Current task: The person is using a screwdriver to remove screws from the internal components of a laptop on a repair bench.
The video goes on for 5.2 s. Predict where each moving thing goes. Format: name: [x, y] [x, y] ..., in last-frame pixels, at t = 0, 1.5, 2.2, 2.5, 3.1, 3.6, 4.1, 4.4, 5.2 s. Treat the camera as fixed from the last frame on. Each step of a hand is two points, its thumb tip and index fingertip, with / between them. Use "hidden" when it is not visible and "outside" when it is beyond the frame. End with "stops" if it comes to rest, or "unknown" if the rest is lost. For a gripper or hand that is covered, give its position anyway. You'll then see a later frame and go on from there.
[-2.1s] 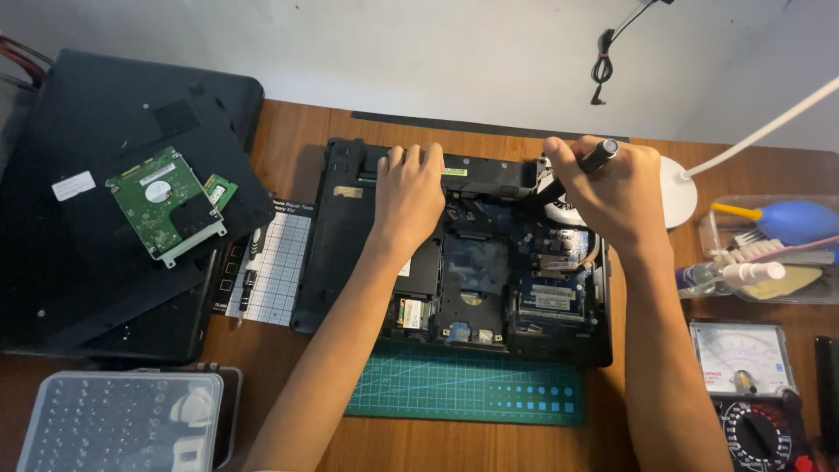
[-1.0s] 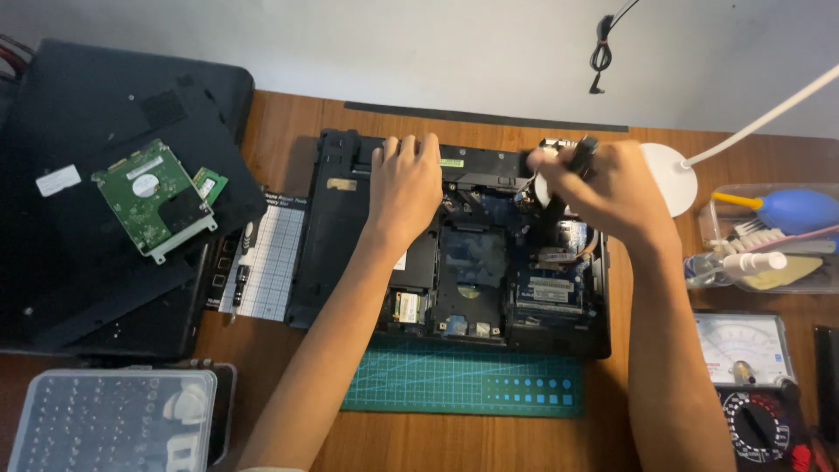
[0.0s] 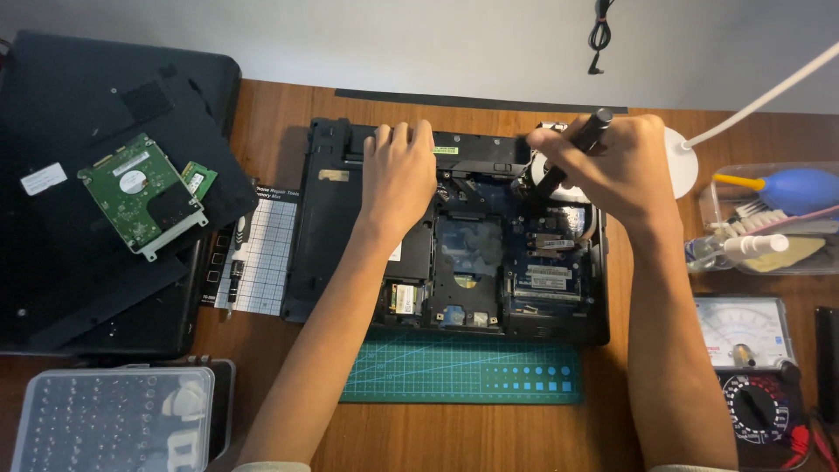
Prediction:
black-handled cleaning brush: [566, 163] [545, 250] [591, 199] [601, 137] [621, 126] [614, 129] [612, 138] [622, 146] [617, 136]
left hand: [425, 150]/[422, 147] [424, 147]/[423, 147] [422, 147]/[423, 153] [422, 147]/[423, 151] [432, 139]/[426, 150] [446, 145]/[427, 143] [434, 146]/[424, 146] [425, 160]/[420, 146] [432, 153]/[402, 171]
right hand: [535, 133]/[555, 160] [516, 262]/[529, 259] [553, 177]/[607, 213] [584, 96]/[594, 126] [587, 134]/[587, 140] [577, 135]/[590, 133] [565, 150]/[578, 151] [574, 167]/[584, 147] [605, 119]/[606, 129]

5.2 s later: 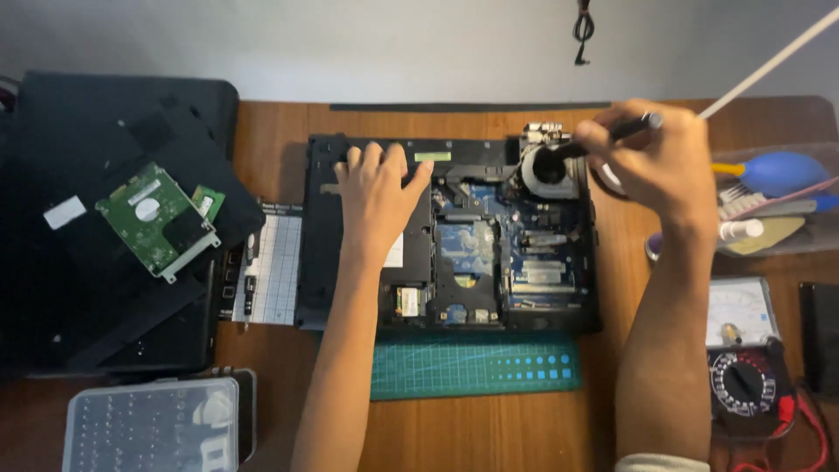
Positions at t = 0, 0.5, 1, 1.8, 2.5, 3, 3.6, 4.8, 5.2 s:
black-handled cleaning brush: [596, 142] [609, 142] [590, 151] [593, 150] [596, 138] [587, 160] [580, 141] [590, 142] [583, 143]
left hand: [426, 164]/[398, 182] [410, 152]/[397, 177] [403, 157]/[397, 177] stops
right hand: [584, 127]/[586, 136] [591, 117]/[599, 132] [570, 130]/[582, 140] [576, 129]/[586, 143] [579, 114]/[600, 129] [564, 141]/[589, 170] [561, 120]/[570, 134] [574, 112]/[593, 140] [565, 114]/[584, 140]

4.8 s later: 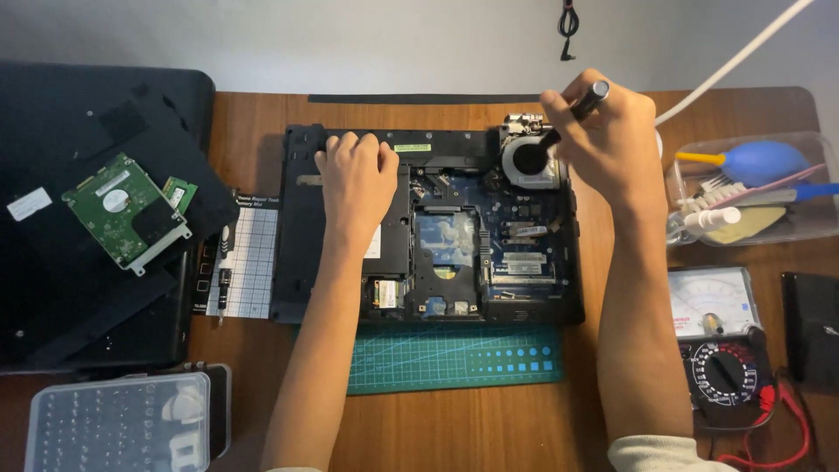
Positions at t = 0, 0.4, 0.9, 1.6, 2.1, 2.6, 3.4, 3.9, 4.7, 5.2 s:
right hand: [547, 95]/[566, 124] [538, 97]/[558, 125] [534, 101]/[550, 134] [547, 91]/[570, 131] [542, 92]/[566, 128] [540, 94]/[573, 137] [541, 92]/[575, 133] [523, 110]/[541, 134] [532, 102]/[542, 123] [538, 104]/[569, 155]

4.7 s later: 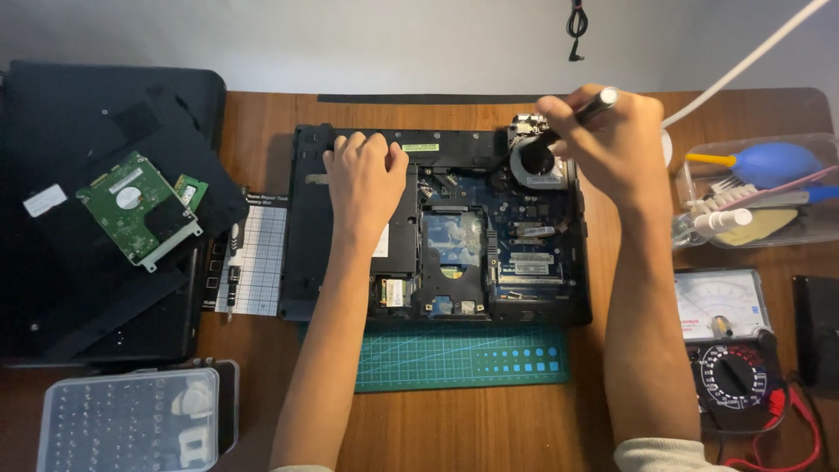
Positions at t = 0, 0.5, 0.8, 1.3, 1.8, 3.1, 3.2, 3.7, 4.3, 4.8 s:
right hand: [543, 103]/[552, 124] [548, 105]/[579, 156] [543, 108]/[585, 157] [547, 93]/[569, 125] [532, 106]/[553, 151] [533, 113]/[555, 146] [543, 109]/[562, 148] [546, 98]/[569, 126] [547, 93]/[570, 128] [548, 102]/[585, 151]

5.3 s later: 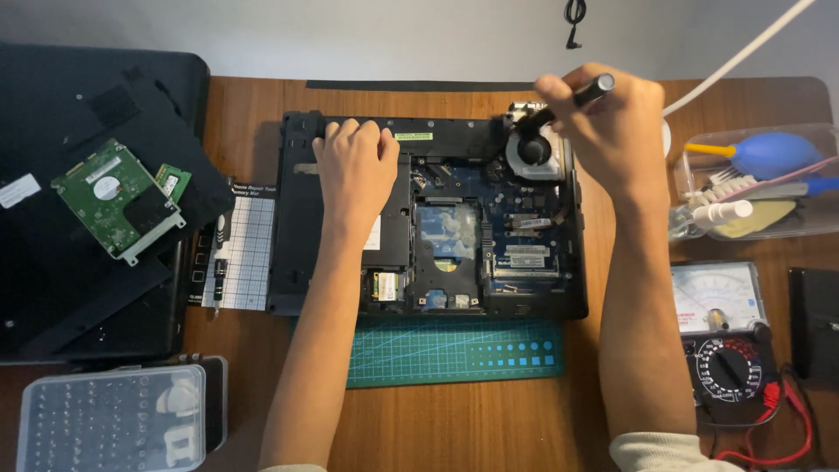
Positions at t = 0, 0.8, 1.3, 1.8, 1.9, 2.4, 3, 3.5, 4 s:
black-handled cleaning brush: [561, 108] [571, 117] [565, 112] [572, 111] [567, 117] [571, 110] [567, 113] [578, 109] [570, 115]
right hand: [539, 79]/[557, 112] [547, 83]/[577, 140] [533, 87]/[554, 115] [545, 82]/[564, 111] [538, 88]/[563, 141] [552, 75]/[566, 110] [548, 78]/[561, 111] [567, 69]/[606, 121] [556, 79]/[599, 129]

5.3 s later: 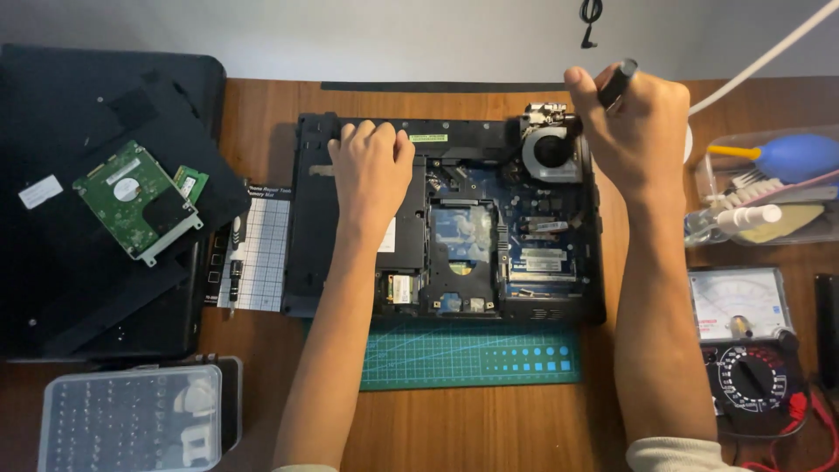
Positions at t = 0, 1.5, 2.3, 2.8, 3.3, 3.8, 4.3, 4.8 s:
black-handled cleaning brush: [591, 110] [584, 119] [580, 116] [578, 120] [564, 132] [595, 109] [588, 115] [578, 131]
right hand: [574, 72]/[614, 121] [556, 90]/[580, 118] [547, 89]/[571, 107] [546, 92]/[569, 104] [529, 109]/[556, 135] [571, 73]/[617, 121] [562, 84]/[592, 132] [559, 109]/[568, 132]

